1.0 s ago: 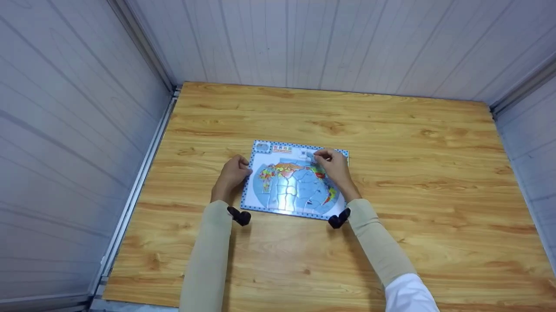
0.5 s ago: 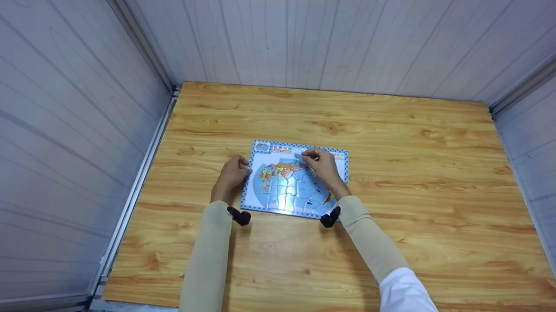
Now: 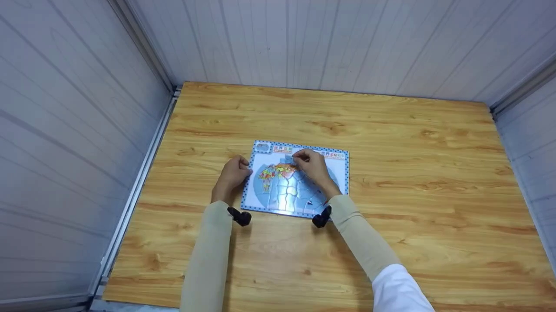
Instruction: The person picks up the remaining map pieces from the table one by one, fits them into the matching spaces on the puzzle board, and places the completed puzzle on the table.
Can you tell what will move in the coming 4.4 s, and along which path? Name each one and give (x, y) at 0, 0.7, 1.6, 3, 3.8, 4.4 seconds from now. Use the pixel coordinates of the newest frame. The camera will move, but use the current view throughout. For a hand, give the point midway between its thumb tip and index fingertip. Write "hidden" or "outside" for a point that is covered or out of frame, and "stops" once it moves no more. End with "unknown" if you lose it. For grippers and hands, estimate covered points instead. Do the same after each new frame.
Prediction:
small light-blue map puzzle piece: (289, 159) (277, 158) (274, 158) (270, 163) stops
right hand: (291, 156) (279, 155) (275, 153) (269, 158) (268, 160) (285, 152)

